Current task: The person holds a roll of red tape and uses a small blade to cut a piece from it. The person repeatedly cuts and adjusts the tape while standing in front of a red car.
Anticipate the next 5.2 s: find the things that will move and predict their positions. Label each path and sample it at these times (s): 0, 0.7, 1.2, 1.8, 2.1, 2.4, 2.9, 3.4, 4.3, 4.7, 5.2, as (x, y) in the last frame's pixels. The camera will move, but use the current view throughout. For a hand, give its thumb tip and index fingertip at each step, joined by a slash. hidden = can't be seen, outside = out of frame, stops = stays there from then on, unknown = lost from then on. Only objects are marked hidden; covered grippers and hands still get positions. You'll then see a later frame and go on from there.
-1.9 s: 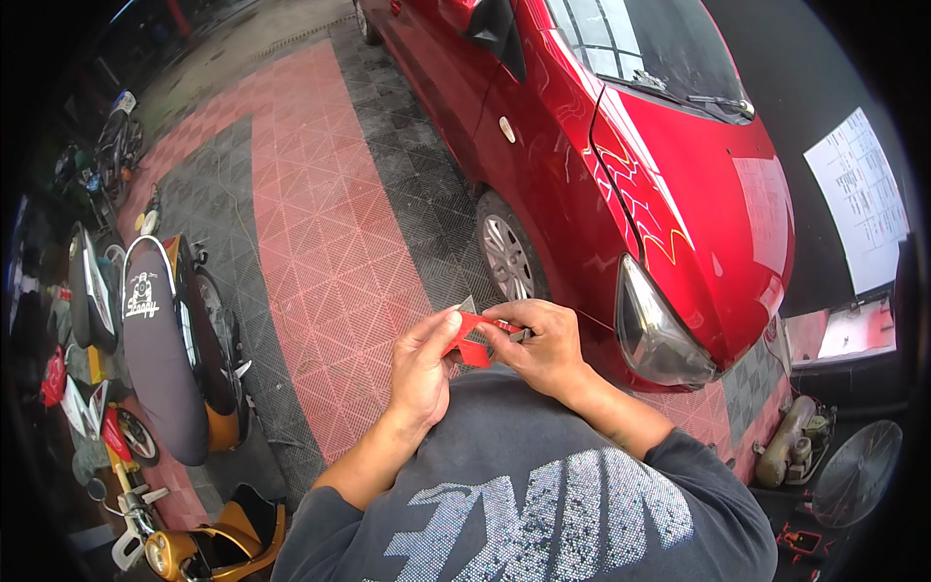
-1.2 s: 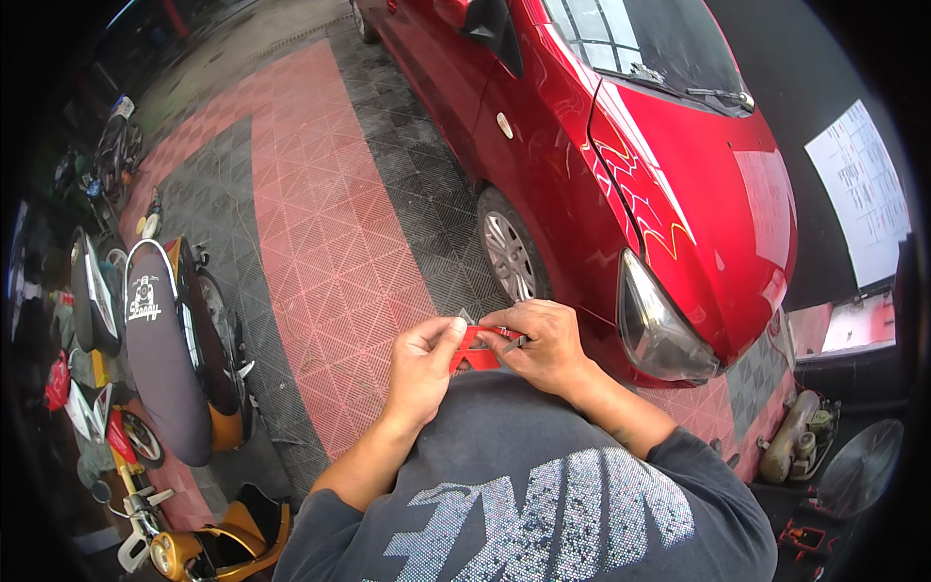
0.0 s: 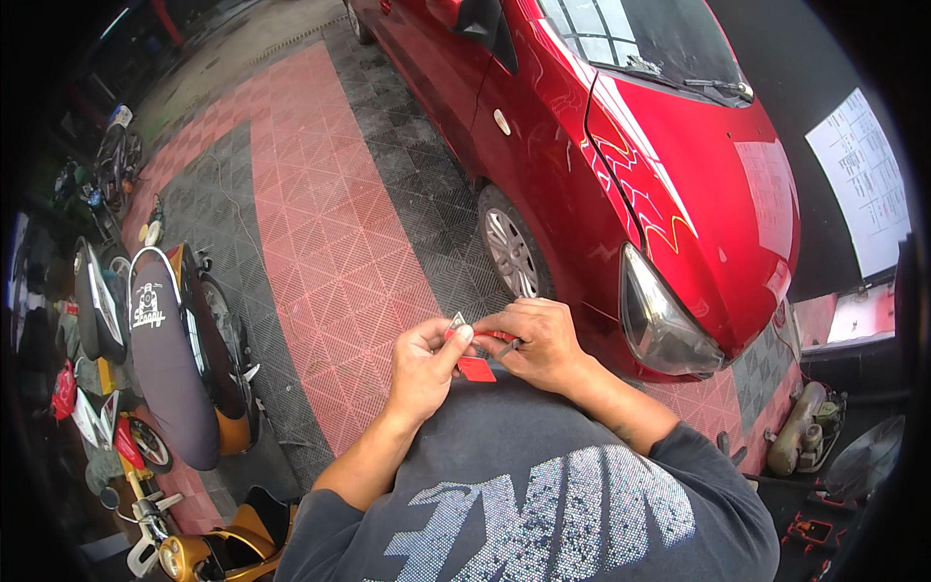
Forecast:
three-diamond car emblem backed with red tape: (464, 354) (463, 351) (461, 358) (469, 348) (472, 343) (476, 339) (472, 332) (477, 325) (450, 268) (456, 263) (458, 262)
thin roll of red tape: (496, 336) (497, 334) (502, 332) (502, 322) (502, 321) (511, 320) (504, 316) (502, 303) (467, 244) (465, 234) (459, 222)
small metal cutter blade: (514, 345) (519, 340) (530, 336) (537, 315) (535, 318) (549, 313) (537, 304) (533, 299) (505, 278) (494, 276) (504, 268)
left hand: (464, 326)/(471, 336) (463, 330)/(468, 334) (458, 333)/(460, 340) (455, 328)/(474, 327) (460, 326)/(478, 328) (468, 331)/(478, 335) (468, 334)/(483, 318) (474, 324)/(484, 314) (449, 275)/(450, 267) (456, 271)/(453, 262) (457, 265)/(461, 258)
right hand: (489, 342)/(480, 323) (487, 344)/(485, 322) (489, 345)/(490, 317) (507, 321)/(506, 300) (513, 321)/(507, 300) (517, 313)/(510, 296) (513, 304)/(500, 288) (517, 295)/(502, 279) (515, 310)/(505, 266) (507, 308)/(497, 263) (515, 292)/(510, 250)

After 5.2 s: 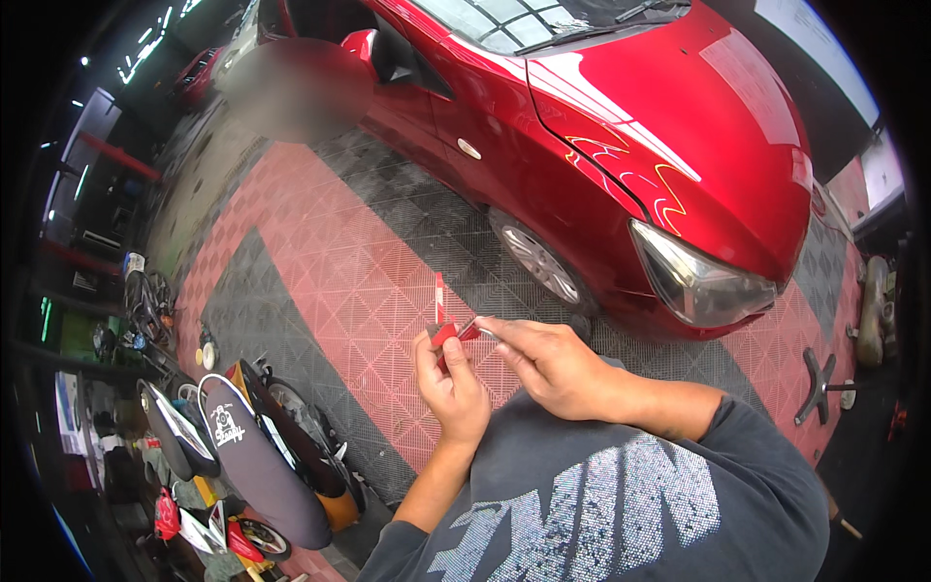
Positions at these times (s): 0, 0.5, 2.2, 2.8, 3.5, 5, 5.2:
three-diamond car emblem backed with red tape: (452, 335) (498, 362) (478, 368) (488, 374) (495, 392) stops
thin roll of red tape: (439, 298) (520, 338) (514, 334) (523, 354) (522, 344) (510, 366) (512, 364)
small metal cutter blade: (486, 333) (526, 310) (554, 337) (542, 356) (551, 343) (522, 366) (522, 363)
left hand: (451, 339)/(454, 329) (483, 356)/(501, 355) (482, 363)/(478, 343) (495, 359)/(497, 360) (486, 376)/(491, 366) (475, 371)/(484, 367) (472, 369)/(487, 369)
right hand: (504, 351)/(486, 314) (528, 331)/(523, 314) (530, 349)/(530, 335) (536, 355)/(526, 344) (525, 350)/(523, 335) (505, 370)/(502, 355) (508, 371)/(502, 353)

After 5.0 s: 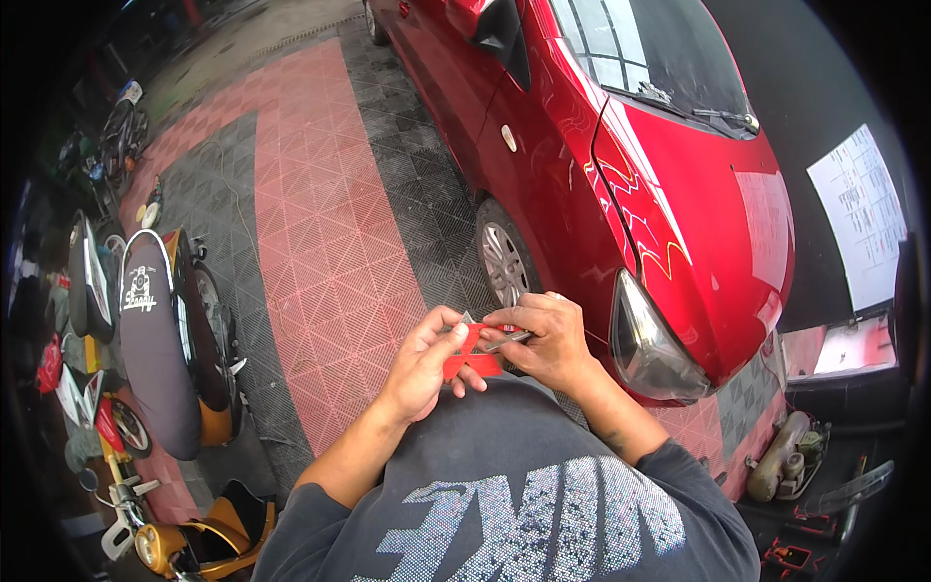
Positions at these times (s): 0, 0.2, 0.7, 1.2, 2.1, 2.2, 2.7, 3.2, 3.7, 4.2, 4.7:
three-diamond car emblem backed with red tape: (467, 352) (469, 351) (468, 351) (469, 358) (474, 354) (477, 350) (482, 362) (478, 357) (481, 358) (483, 362) (495, 341)
thin roll of red tape: (496, 335) (498, 334) (496, 333) (495, 335) (503, 332) (503, 332) (498, 337) (508, 333) stops
small metal cutter blade: (508, 339) (508, 337) (504, 338) (507, 338) (512, 336) (512, 334) (511, 339) (518, 332) (524, 329) (533, 301) (560, 281)
left hand: (461, 325)/(467, 326) (458, 322)/(469, 329) (468, 325)/(477, 331) (467, 333)/(474, 339) (466, 330)/(478, 333) (473, 332)/(483, 331) (473, 330)/(478, 335) (471, 330)/(483, 332) (473, 335)/(483, 334) (477, 344)/(483, 342) (484, 352)/(485, 329)
right hand: (489, 337)/(494, 320) (491, 339)/(494, 319) (497, 343)/(491, 319) (497, 349)/(492, 317) (493, 341)/(497, 316) (490, 342)/(496, 318) (498, 351)/(494, 323) (495, 341)/(500, 320) (497, 343)/(501, 321) (521, 301)/(499, 307) (543, 280)/(515, 297)

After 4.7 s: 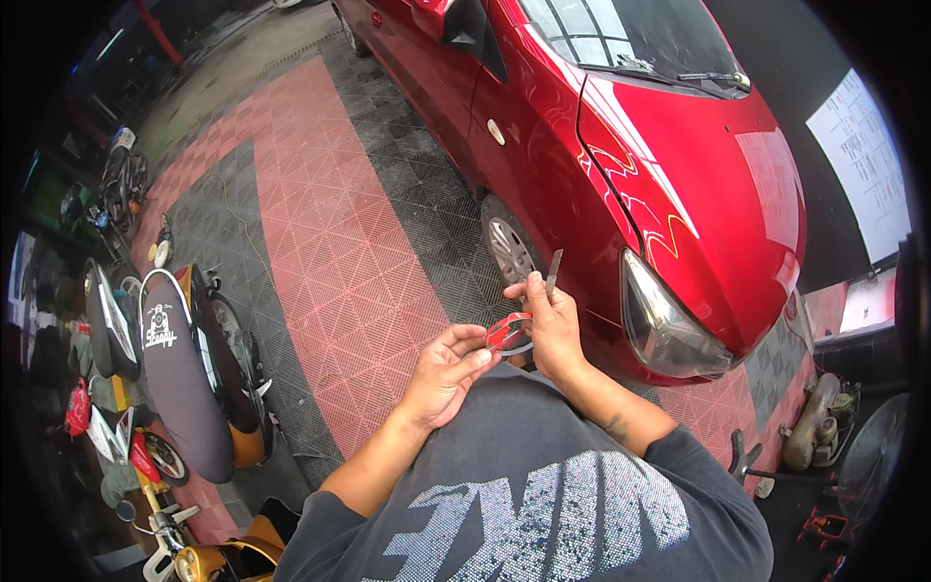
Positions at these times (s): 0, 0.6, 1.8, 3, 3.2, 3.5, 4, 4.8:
three-diamond car emblem backed with red tape: (493, 340) (477, 327) (440, 316) (437, 309) (444, 315) (455, 317) (443, 308) (445, 310)
thin roll of red tape: (512, 333) (490, 342) (440, 324) (449, 318) (453, 314) (488, 332) (476, 311) (476, 296)
small metal cutter blade: (553, 272) (523, 287) (486, 302) (474, 288) (475, 282) (516, 292) (539, 275) (475, 301)
left hand: (483, 352)/(482, 329) (451, 323)/(458, 320) (453, 318)/(445, 304) (447, 310)/(444, 298) (453, 315)/(450, 302) (451, 316)/(457, 304) (439, 309)/(438, 301) (447, 309)/(445, 304)
right hand: (534, 273)/(510, 294) (508, 293)/(499, 319) (513, 321)/(507, 295) (502, 310)/(497, 283) (502, 307)/(500, 279) (515, 303)/(509, 279) (543, 298)/(546, 259) (494, 339)/(485, 300)

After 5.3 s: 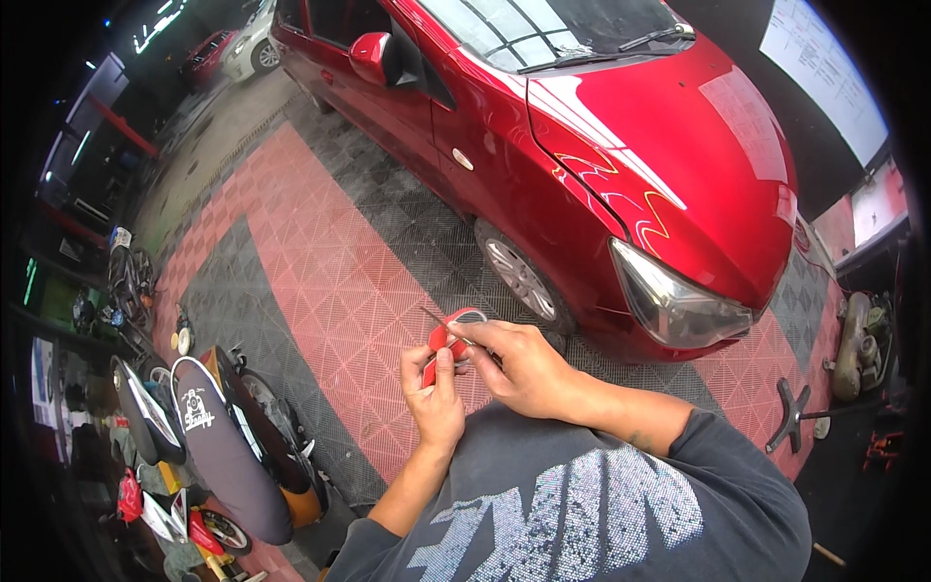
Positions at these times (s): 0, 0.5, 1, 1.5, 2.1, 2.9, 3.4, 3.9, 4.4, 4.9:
three-diamond car emblem backed with red tape: (439, 348) (435, 350) (434, 348) (448, 372) (419, 397) (436, 394) (450, 385) (461, 394) (471, 395) (460, 386)
thin roll of red tape: (464, 326) (459, 328) (454, 347) (471, 388) (461, 356) (443, 360) (445, 342) (459, 347) (480, 347) (496, 340)
small metal cutter blade: (444, 323) (444, 330) (457, 342) (512, 312) (496, 291) (473, 315) (480, 321) (486, 332) (502, 333) (515, 344)
left hand: (443, 350)/(440, 345) (437, 352)/(434, 348) (436, 350)/(433, 345) (433, 368)/(441, 353) (406, 399)/(410, 377) (434, 392)/(429, 372) (448, 386)/(444, 369) (441, 371)/(446, 366) (458, 383)/(463, 369) (458, 376)/(453, 358)
right hand: (474, 351)/(455, 324) (470, 356)/(453, 329) (471, 353)/(454, 323) (487, 331)/(484, 309) (477, 328)/(479, 332) (444, 356)/(436, 330) (451, 367)/(457, 366) (456, 372)/(467, 371) (474, 366)/(477, 358) (496, 363)/(498, 326)

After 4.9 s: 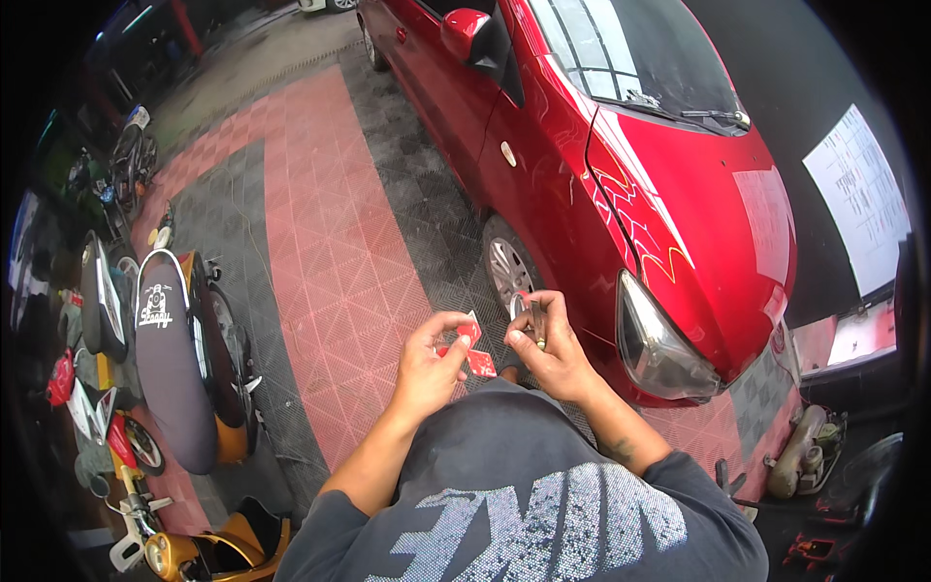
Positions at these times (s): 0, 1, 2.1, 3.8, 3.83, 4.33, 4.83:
three-diamond car emblem backed with red tape: (468, 348) (473, 341) (479, 344) (491, 343) stops
thin roll of red tape: (519, 313) (502, 346) (506, 336) stops
small metal cutter blade: (535, 322) (516, 346) (511, 342) (519, 335) stops
left hand: (471, 336)/(469, 318) (489, 347)/(487, 337) (483, 340)/(482, 339) (486, 330)/(487, 319) (485, 330)/(487, 319) (483, 324)/(486, 319) (482, 322)/(486, 323)
right hand: (513, 334)/(524, 301) (506, 356)/(504, 309) (513, 343)/(509, 328) (514, 334)/(511, 320) (513, 334)/(511, 320) stops

